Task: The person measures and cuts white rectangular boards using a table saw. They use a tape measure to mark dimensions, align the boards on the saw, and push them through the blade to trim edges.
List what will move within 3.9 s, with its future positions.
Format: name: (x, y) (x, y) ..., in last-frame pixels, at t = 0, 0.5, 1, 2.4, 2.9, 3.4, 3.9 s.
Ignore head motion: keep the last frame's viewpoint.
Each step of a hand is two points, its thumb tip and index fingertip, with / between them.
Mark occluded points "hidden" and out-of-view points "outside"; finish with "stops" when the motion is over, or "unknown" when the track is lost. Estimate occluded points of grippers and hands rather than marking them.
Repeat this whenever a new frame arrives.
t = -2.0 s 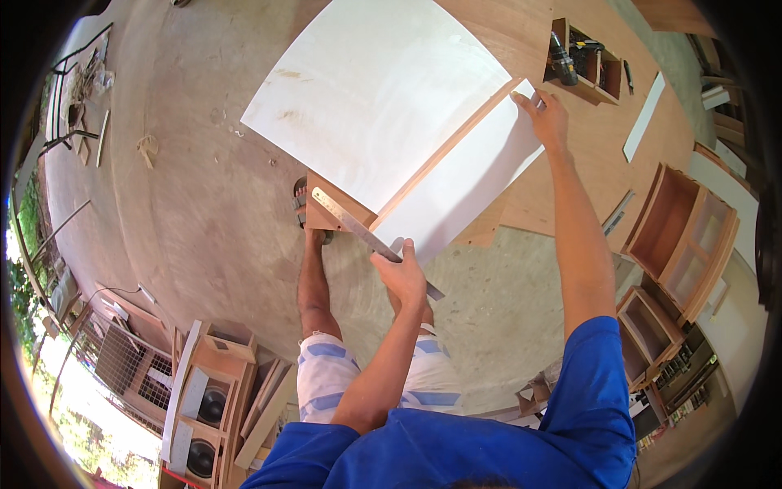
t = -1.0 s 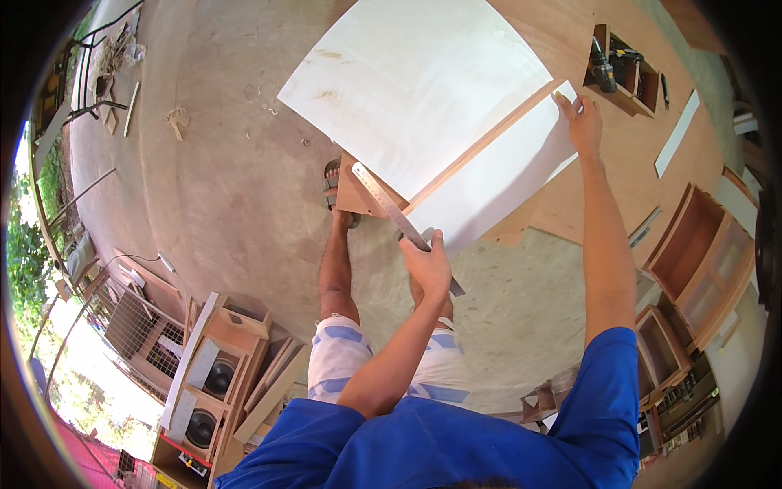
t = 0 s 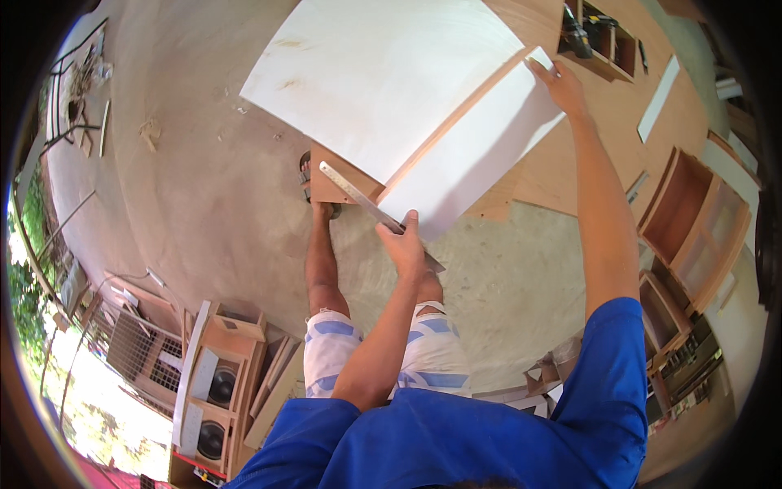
stack of narrow white boards: (472, 147) (483, 154) (498, 165) (479, 148) (481, 152) (482, 150) (486, 156)
steel ruler: (381, 216) (390, 225) (400, 248) (386, 243) stops
left hand: (412, 212)/(398, 223) (419, 225)/(406, 232) (418, 235)/(420, 244) (393, 229)/(408, 229) stops
right hand: (531, 64)/(548, 71) (537, 71)/(553, 79) (557, 76)/(570, 81) (576, 81)/(540, 79) (578, 90)/(545, 84) (577, 89)/(546, 86) (577, 83)/(549, 71)

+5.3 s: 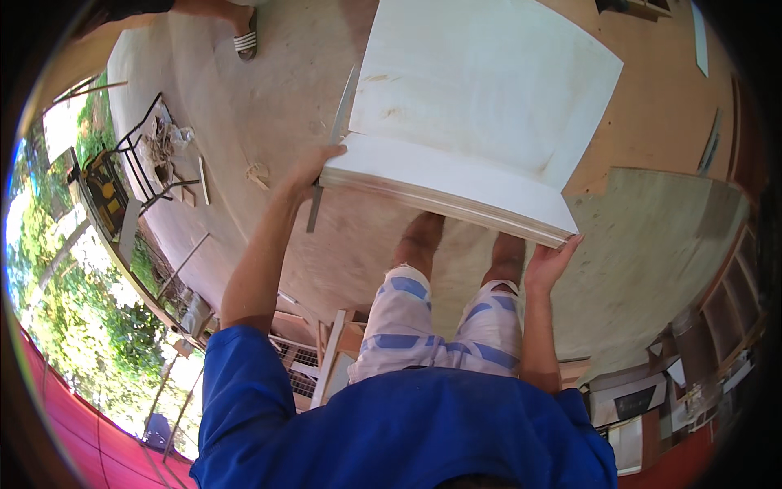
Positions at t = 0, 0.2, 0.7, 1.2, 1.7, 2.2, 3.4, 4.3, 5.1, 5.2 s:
stack of narrow white boards: (450, 187) (451, 168) (456, 171) (458, 176) (452, 168) (472, 163) (447, 172) (443, 169) (463, 168) (468, 167)
steel ruler: (331, 149) (340, 120) (319, 113) (325, 122) (322, 122) (357, 134) (314, 130) (309, 127) (348, 133) (352, 122)
left hand: (343, 146)/(349, 156) (348, 121)/(350, 132) (326, 114)/(336, 118) (325, 118)/(336, 128) (329, 116)/(343, 125) (358, 144)/(356, 124) (328, 143)/(325, 131) (325, 141)/(324, 132) (360, 147)/(360, 133) (360, 148)/(361, 134)
right hand: (583, 240)/(569, 219) (568, 228)/(557, 211) (573, 212)/(550, 192) (565, 211)/(546, 193) (574, 213)/(557, 196) (564, 215)/(572, 207) (533, 209)/(546, 199) (529, 206)/(543, 194) (553, 212)/(559, 203) (558, 213)/(559, 204)

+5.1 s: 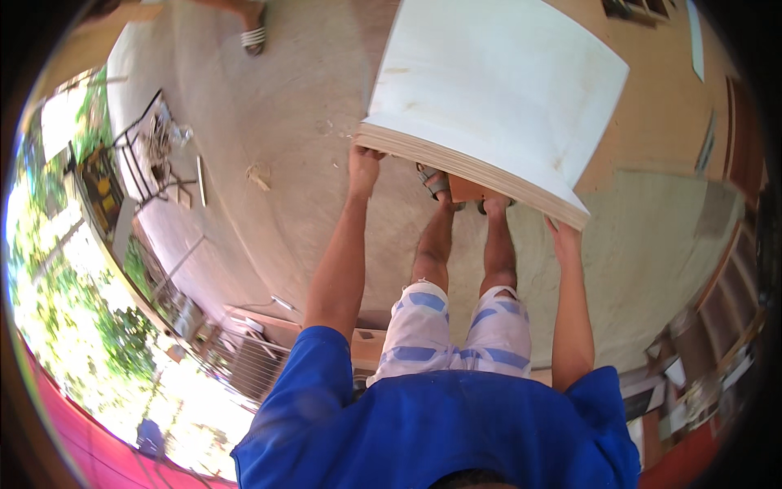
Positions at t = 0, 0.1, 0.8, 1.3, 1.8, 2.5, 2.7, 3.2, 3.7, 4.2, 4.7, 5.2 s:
stack of narrow white boards: (477, 166) (483, 165) (495, 148) (499, 150) (483, 158) (476, 173) (484, 170) (540, 83) (529, 84) (529, 81) (524, 106) (518, 122)
steel ruler: (362, 128) (369, 117) (420, 91) (422, 101) (398, 116) (334, 142) (307, 161) (378, 66) (375, 49) (393, 139) outside outside
left hand: (374, 143)/(374, 128) (373, 144)/(374, 130) (394, 131)/(381, 122) (393, 131)/(388, 129) (392, 133)/(379, 125) (359, 128)/(348, 133) (360, 135)/(353, 131) (438, 52)/(422, 39) (429, 61)/(421, 54) (425, 139)/(407, 134) outside (508, 200)/(493, 196)
right hand: (563, 210)/(567, 201) (568, 210)/(568, 202) (597, 200)/(599, 200) (599, 195)/(598, 201) (588, 207)/(588, 203) (559, 202)/(546, 195) (571, 213)/(565, 198) (628, 150)/(627, 132) (622, 148)/(630, 135) (588, 132)/(614, 82) (560, 174)/(599, 145) (543, 186)/(574, 180)

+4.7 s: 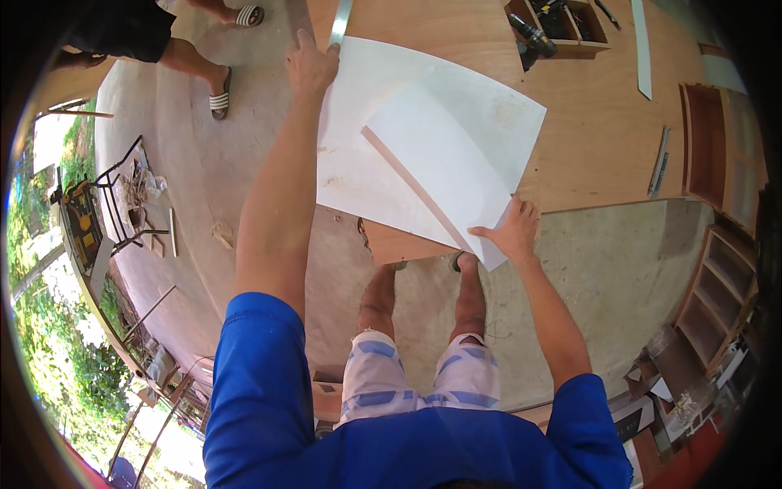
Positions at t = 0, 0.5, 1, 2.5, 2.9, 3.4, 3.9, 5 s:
stack of narrow white boards: (442, 169) (436, 183) (408, 186) outside stops
steel ruler: (335, 37) (311, 37) stops
left hand: (332, 56)/(303, 41) (428, 260)/(417, 257) (377, 252)/(378, 250) (330, 224)/(329, 224) (334, 197)/(337, 193) (328, 212)/(310, 202) (321, 362)/(310, 358) (238, 385)/(244, 384)
right hand: (476, 230)/(517, 196) (460, 244)/(495, 234) (427, 255)/(438, 247) (429, 183)/(479, 151) (510, 122)/(536, 99) (519, 224)/(540, 203) (347, 344)/(336, 337) (431, 286)/(444, 292)

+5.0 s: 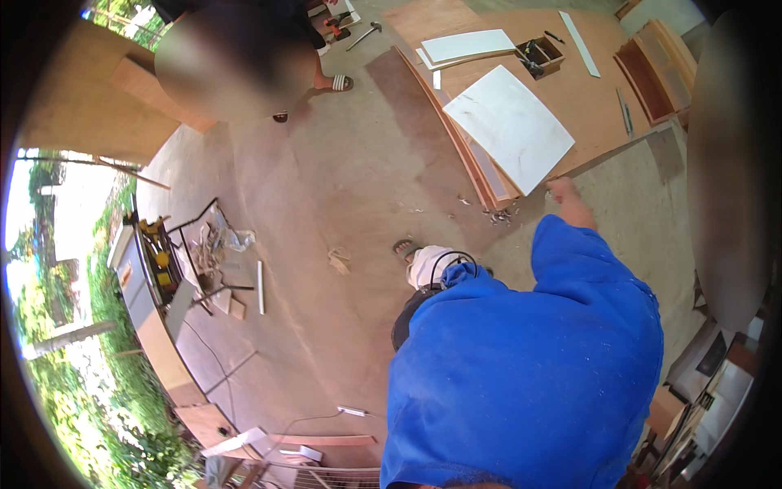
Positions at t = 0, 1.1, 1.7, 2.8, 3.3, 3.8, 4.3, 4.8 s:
yellow tape measure: hidden (221, 439) hidden (332, 302) (335, 302) (437, 250) (421, 281) (427, 286)
left hand: (391, 389)/(394, 390) (252, 401)/(255, 403) (229, 422)/(228, 433) (323, 326)/(318, 299) (352, 310)/(356, 307) (465, 231)/(462, 234) (466, 251)/(463, 253) (471, 251)/(466, 252)
right hand: (548, 182)/(555, 187) (386, 245)/(391, 247) (397, 271)/(406, 271) (325, 316)/(332, 319) (598, 229)/(590, 239) (523, 316)/(523, 318) (561, 275)/(558, 276) (543, 302)/(541, 304)

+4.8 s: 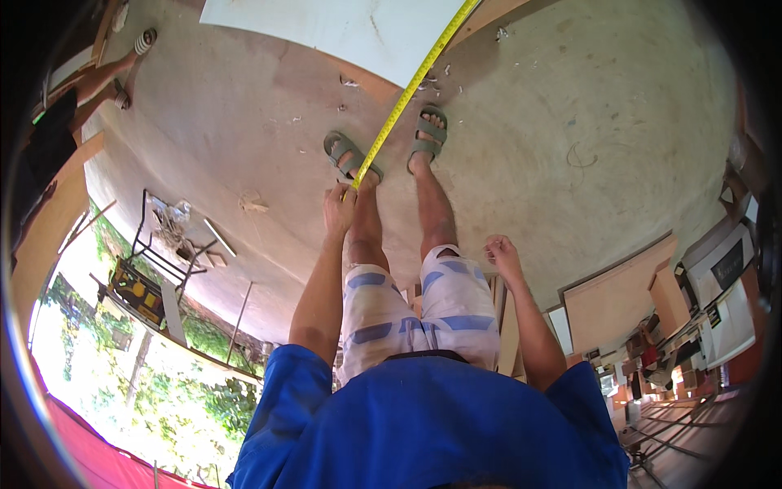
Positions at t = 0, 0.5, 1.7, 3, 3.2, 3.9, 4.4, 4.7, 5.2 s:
yellow tape measure: (349, 194) (357, 190) (320, 213) (228, 301) (223, 299) (221, 341) (230, 349) (232, 341) (226, 332)
table saw rip fence: (111, 306) (111, 306) (111, 306) (111, 306) (111, 306) (111, 305) (109, 304) (108, 322) (108, 323)
left hand: (353, 189)/(350, 189) (356, 187)/(354, 186) (300, 237)/(300, 227) (205, 318)/(208, 313) (194, 318)/(197, 315) (191, 343)/(195, 341) (193, 353)/(195, 352) (196, 349)/(199, 348) (193, 345)/(196, 344)
right hand: (490, 241)/(489, 241) (500, 217)/(498, 218) (475, 183)/(477, 186) (112, 232)/(114, 222) (116, 256)/(116, 249) (104, 262)/(112, 265) (103, 255)/(109, 257) (115, 278)/(112, 271) (113, 275)/(114, 273)

